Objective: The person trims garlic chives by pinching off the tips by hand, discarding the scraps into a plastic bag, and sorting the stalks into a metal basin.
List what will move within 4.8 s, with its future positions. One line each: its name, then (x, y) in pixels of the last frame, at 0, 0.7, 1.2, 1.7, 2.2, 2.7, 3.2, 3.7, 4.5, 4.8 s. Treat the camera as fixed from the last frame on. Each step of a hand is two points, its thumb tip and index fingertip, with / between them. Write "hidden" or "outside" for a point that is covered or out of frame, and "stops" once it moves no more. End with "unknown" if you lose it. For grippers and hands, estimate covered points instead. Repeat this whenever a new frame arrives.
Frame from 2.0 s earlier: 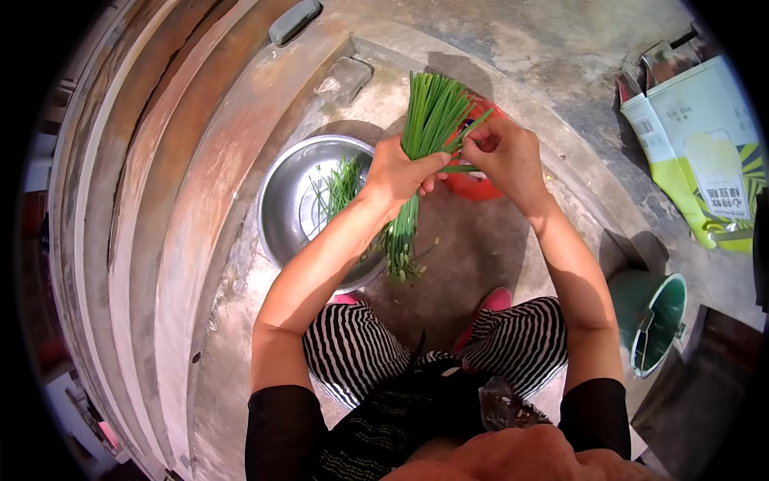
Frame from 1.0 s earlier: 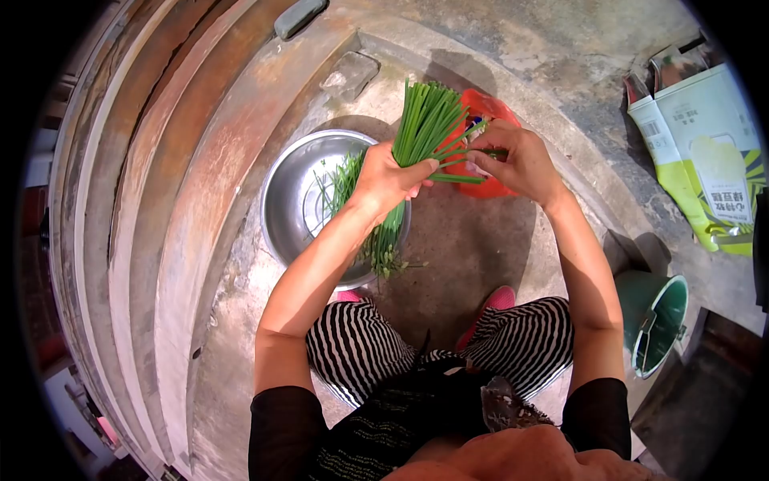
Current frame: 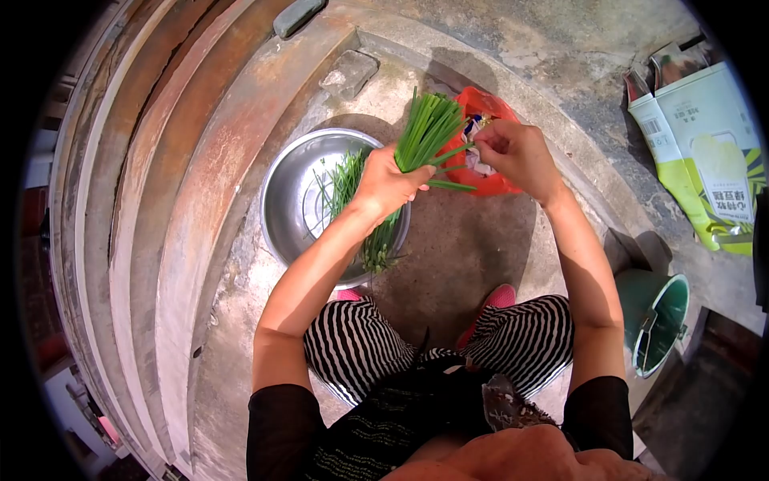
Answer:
bunch of garlic chives: (411, 156) (397, 155) (360, 152) (259, 202) (134, 221) (318, 152) (448, 150) (453, 155) (441, 156) (430, 154)
small handful of chive stalks: hidden hidden (403, 137) (370, 159) (351, 179) hidden hidden hidden hidden hidden
left hand: (435, 169)/(434, 160) (423, 161)/(419, 156) (387, 147)/(388, 139) (250, 185)/(254, 187) (149, 194)/(152, 196) (343, 142)/(347, 148) (480, 153)/(475, 154) (482, 163)/(478, 165) (471, 155)/(469, 156) (461, 155)/(456, 158)
right hand: (481, 146)/(480, 141) (506, 137)/(502, 124) (379, 139)/(377, 152) (367, 132)/(366, 147) (352, 163)/(357, 170) (400, 123)/(399, 126) (518, 134)/(514, 142) (509, 164)/(509, 164) (512, 145)/(518, 147) (529, 129)/(532, 117)

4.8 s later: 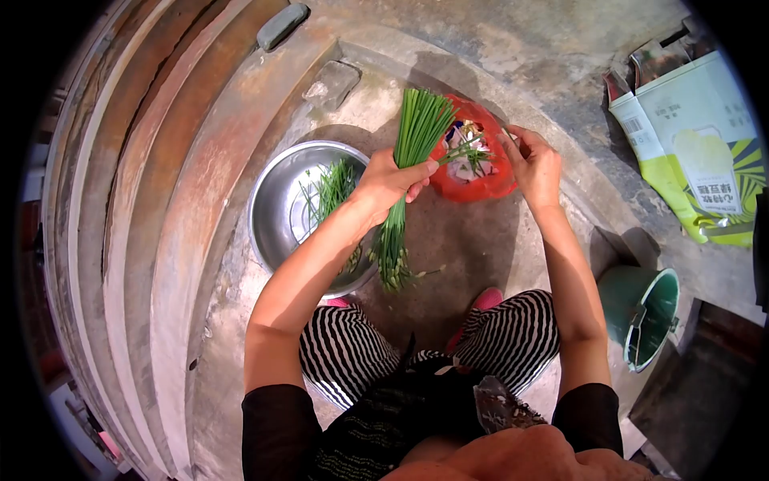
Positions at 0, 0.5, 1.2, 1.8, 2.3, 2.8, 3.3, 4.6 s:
right hand: (507, 135)/(510, 123) (479, 166)/(477, 156) (468, 158)/(472, 153) (496, 130)/(503, 125) (466, 148)/(467, 149) (483, 155)/(486, 150) (464, 171)/(464, 162) (517, 138)/(512, 144)

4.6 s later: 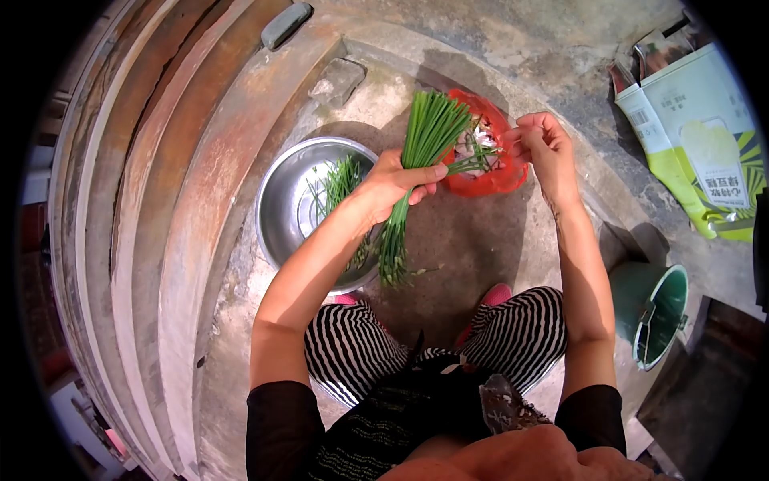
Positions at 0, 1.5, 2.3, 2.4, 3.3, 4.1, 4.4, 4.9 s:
bunch of garlic chives: (415, 166) (424, 171) (422, 170) (423, 170) (424, 167) (409, 158) (375, 151) (318, 177)
left hand: (445, 170)/(441, 168) (457, 180)/(451, 175) (450, 180)/(448, 175) (452, 182)/(449, 177) (453, 173)/(449, 176) (434, 162)/(430, 165) (404, 141)/(403, 145) (338, 162)/(342, 166)
right hand: (522, 131)/(517, 136) (489, 136)/(486, 141) (514, 131)/(514, 120) (497, 139)/(496, 133) (475, 167)/(474, 159) (447, 170)/(443, 151) (487, 111)/(491, 107) (333, 149)/(336, 171)

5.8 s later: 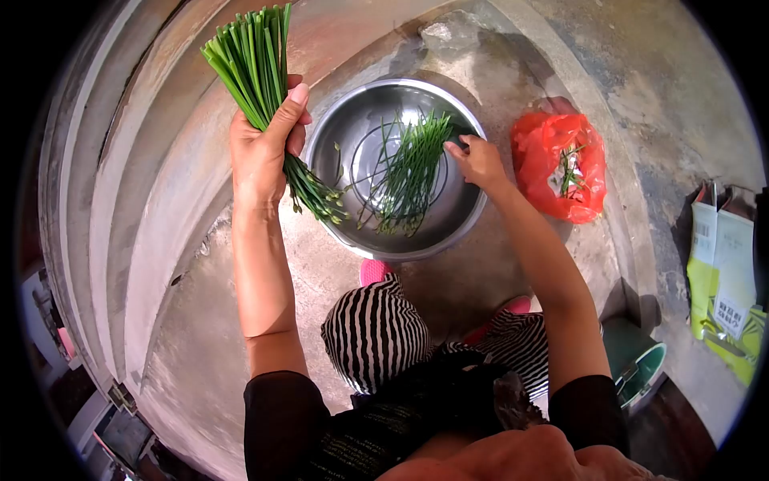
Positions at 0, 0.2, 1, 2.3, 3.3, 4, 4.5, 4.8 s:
bunch of garlic chives: (272, 118) (441, 128) (573, 182) (561, 176) (560, 181) (552, 182) stops
left hand: (304, 89)/(300, 82) (479, 123)/(466, 112) (601, 192)/(587, 194) (587, 185)/(579, 190) (585, 195)/(575, 198) (580, 188)/(574, 192) (588, 191)/(576, 191) (587, 195)/(574, 194)
right hand: (444, 146)/(457, 148) (504, 165)/(505, 162) (629, 212)/(625, 206) (595, 207)/(593, 199) (606, 197)/(608, 194) (627, 190)/(632, 184) (606, 199)/(609, 192) (633, 190)/(636, 183)

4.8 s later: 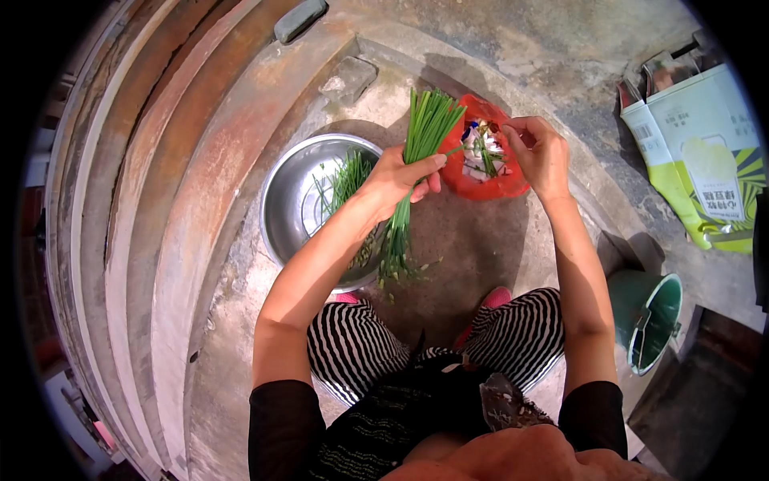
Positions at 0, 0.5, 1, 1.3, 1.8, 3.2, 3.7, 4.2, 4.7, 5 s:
left hand: (444, 158)/(440, 164) (458, 173)/(455, 176) (446, 165)/(443, 169) (456, 165)/(452, 168) (454, 165)/(448, 171) (459, 170)/(455, 174) (459, 164)/(457, 169) (454, 161)/(451, 166) (450, 157)/(451, 163) (444, 158)/(442, 166)
right hand: (511, 130)/(514, 122) (491, 128)/(486, 134) (500, 142)/(500, 148) (501, 140)/(504, 138) (508, 127)/(500, 122) (489, 143)/(483, 140) (490, 147)/(491, 142) (489, 145)/(493, 138) (495, 137)/(505, 136) (489, 140)/(492, 137)

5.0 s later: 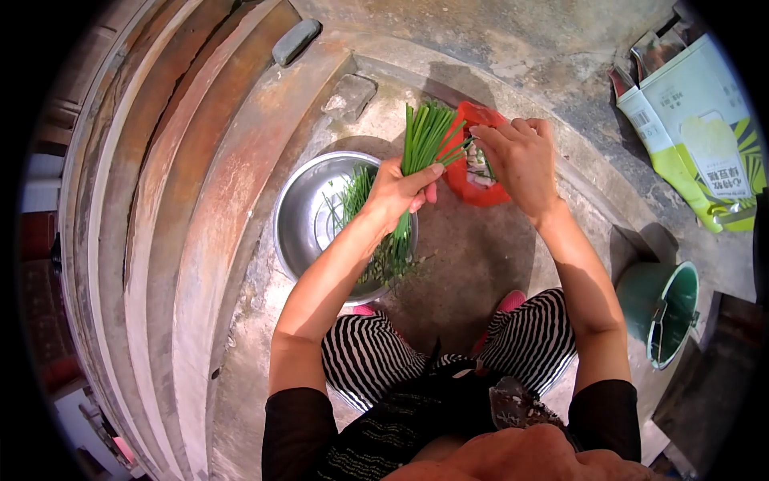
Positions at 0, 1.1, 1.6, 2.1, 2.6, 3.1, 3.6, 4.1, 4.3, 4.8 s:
bunch of garlic chives: (413, 172) (388, 167) (343, 190) (307, 211) (214, 241) (227, 209) (407, 166) (428, 164) (423, 161) (398, 176)
small handful of chive stalks: hidden hidden hidden (325, 192) (356, 207) hidden hidden hidden hidden hidden
left hand: (440, 168)/(439, 176) (412, 156)/(416, 160) (354, 162)/(359, 153) (317, 199)/(321, 177) (205, 222)/(212, 220) (230, 179)/(244, 172) (439, 160)/(442, 172) (460, 165)/(457, 172) (456, 159)/(455, 169) (428, 172)/(431, 183)
right hand: (483, 146)/(485, 143) (480, 128)/(482, 124) (353, 170)/(356, 168) (318, 187)/(322, 197) (355, 194)/(362, 200) (370, 186)/(371, 177) (472, 112)/(463, 111) (498, 148)/(503, 145) (493, 141)/(502, 140) (503, 126)/(504, 117)

